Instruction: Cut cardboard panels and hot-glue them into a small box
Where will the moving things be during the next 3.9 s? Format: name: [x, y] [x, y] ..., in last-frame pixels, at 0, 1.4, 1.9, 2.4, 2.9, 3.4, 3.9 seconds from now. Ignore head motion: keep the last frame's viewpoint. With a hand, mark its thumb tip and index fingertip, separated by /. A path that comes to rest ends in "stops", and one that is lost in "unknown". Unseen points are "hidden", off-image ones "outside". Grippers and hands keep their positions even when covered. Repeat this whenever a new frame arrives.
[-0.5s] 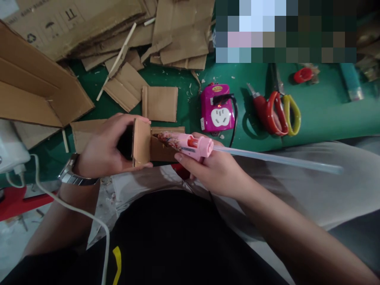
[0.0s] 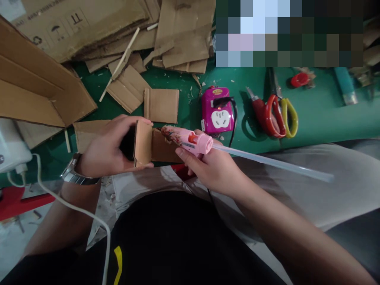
pink hot glue gun: [189, 141] [182, 141] [181, 148] [182, 151] [180, 156] [193, 145] [189, 143]
right hand: [176, 148]/[178, 151] [173, 147]/[174, 146] [173, 154]/[169, 153] [174, 159]/[164, 155] [173, 164]/[167, 158] [182, 153]/[173, 150] [182, 151]/[190, 150]

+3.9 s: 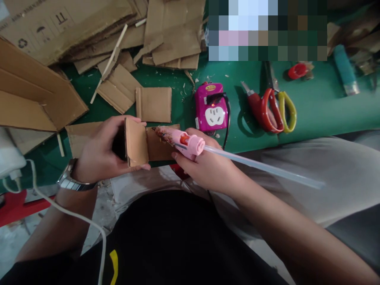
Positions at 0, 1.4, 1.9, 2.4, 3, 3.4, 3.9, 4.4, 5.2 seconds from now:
pink hot glue gun: [183, 142] hidden [208, 118] [212, 117] [203, 120] [204, 124] [203, 125] [206, 123] [199, 125]
L-shaped cardboard panel assembly: [146, 143] [132, 136] [134, 141] [142, 135] [136, 148] [142, 148] [144, 148] stops
left hand: [151, 170]/[139, 120] [139, 170]/[106, 100] [144, 179]/[105, 102] [159, 173]/[109, 124] [147, 192]/[90, 105] [150, 181]/[111, 122] [152, 177]/[116, 130] [149, 180]/[117, 125] [151, 173]/[126, 123]

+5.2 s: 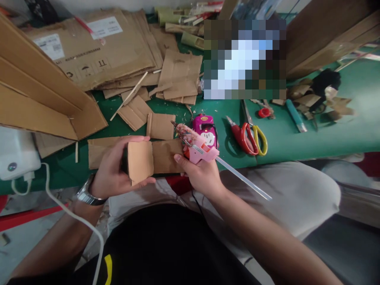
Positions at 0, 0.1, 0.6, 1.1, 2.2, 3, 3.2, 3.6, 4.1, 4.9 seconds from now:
pink hot glue gun: [196, 145] [192, 146] [187, 153] [181, 154] [180, 153] [193, 143] [192, 143] [192, 143] [191, 146] [171, 150]
left hand: [154, 182]/[143, 139] [155, 180]/[146, 140] [153, 177]/[149, 139] [154, 176]/[149, 141] [156, 174]/[150, 142] [156, 174]/[150, 140] [156, 174]/[149, 139] [156, 174]/[150, 139] [155, 173]/[148, 134] [155, 171]/[148, 135]
right hand: [175, 153]/[176, 144] [173, 153]/[174, 133] [176, 157]/[172, 146] [171, 164]/[172, 157] [170, 164]/[168, 148] [182, 177]/[173, 152] [183, 173]/[175, 154] [183, 178]/[175, 153] [180, 169]/[175, 152] [167, 158]/[158, 155]

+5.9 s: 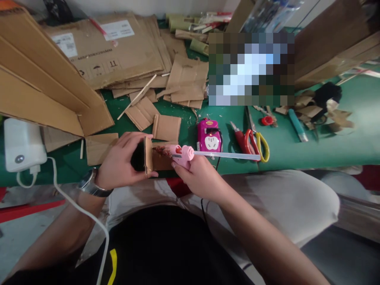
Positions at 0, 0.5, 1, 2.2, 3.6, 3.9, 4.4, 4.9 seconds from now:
pink hot glue gun: [177, 153] [180, 150] [181, 149] [207, 144] [212, 152] [212, 150] [213, 144] [188, 122]
L-shaped cardboard panel assembly: [152, 156] [153, 157] [153, 157] [157, 163] [159, 173] [160, 175] [152, 172] [117, 155]
left hand: [161, 172]/[156, 136] [160, 172]/[155, 136] [159, 172]/[156, 137] [157, 183]/[151, 142] [171, 207]/[149, 140] [169, 205]/[141, 140] [160, 203]/[145, 138] [103, 181]/[104, 128]
right hand: [174, 162]/[173, 169] [176, 159]/[169, 156] [176, 158]/[169, 153] [181, 156]/[187, 148] [184, 159]/[190, 161] [183, 158]/[190, 159] [182, 154]/[188, 150] unknown

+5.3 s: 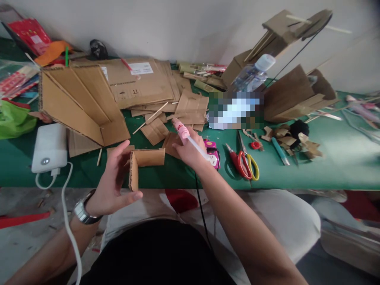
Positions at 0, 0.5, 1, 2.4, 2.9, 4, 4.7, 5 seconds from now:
pink hot glue gun: [181, 131] [238, 129] [205, 148] [203, 145] [199, 153] [197, 161] [196, 159] [193, 163]
L-shaped cardboard panel assembly: [138, 162] [158, 168] [169, 168] [141, 150] [145, 151] [150, 159] [149, 154] [152, 154]
square cardboard panel: [173, 145] [200, 155] [187, 178] [185, 169] [181, 166] stops
left hand: [144, 194]/[129, 142] [164, 195]/[157, 154] [174, 192]/[170, 152] [151, 176]/[135, 137] [154, 175]/[138, 139] [146, 143]/[148, 136] [152, 166]/[140, 132] [158, 171]/[142, 131]
right hand: [176, 144]/[176, 131] [212, 140]/[216, 139] [193, 160]/[189, 155] [192, 154]/[187, 143] [188, 158]/[184, 142] [184, 167]/[182, 147] [184, 167]/[184, 152] [185, 168]/[180, 156]

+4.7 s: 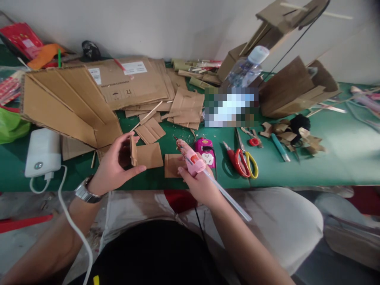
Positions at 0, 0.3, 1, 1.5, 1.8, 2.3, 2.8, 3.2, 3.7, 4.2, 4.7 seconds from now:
pink hot glue gun: [191, 158] [188, 162] [183, 165] [185, 160] [185, 158] [186, 161] stops
L-shaped cardboard panel assembly: [142, 154] [146, 155] [142, 156] [143, 163] [147, 171] [152, 173] stops
left hand: [146, 166]/[133, 133] [152, 171]/[135, 132] [151, 173]/[123, 136] [141, 175]/[141, 169] [145, 179]/[151, 173] [146, 178]/[154, 173] [148, 180]/[154, 172] [145, 180]/[154, 171] stops
right hand: [179, 167]/[179, 151] [180, 168]/[175, 156] [175, 169]/[173, 166] [176, 163]/[173, 162] [175, 161]/[172, 158] [177, 164]/[171, 160] [177, 164]/[170, 158] [177, 166]/[170, 157] [176, 165]/[170, 160] [176, 166]/[173, 165] [176, 166]/[170, 160]

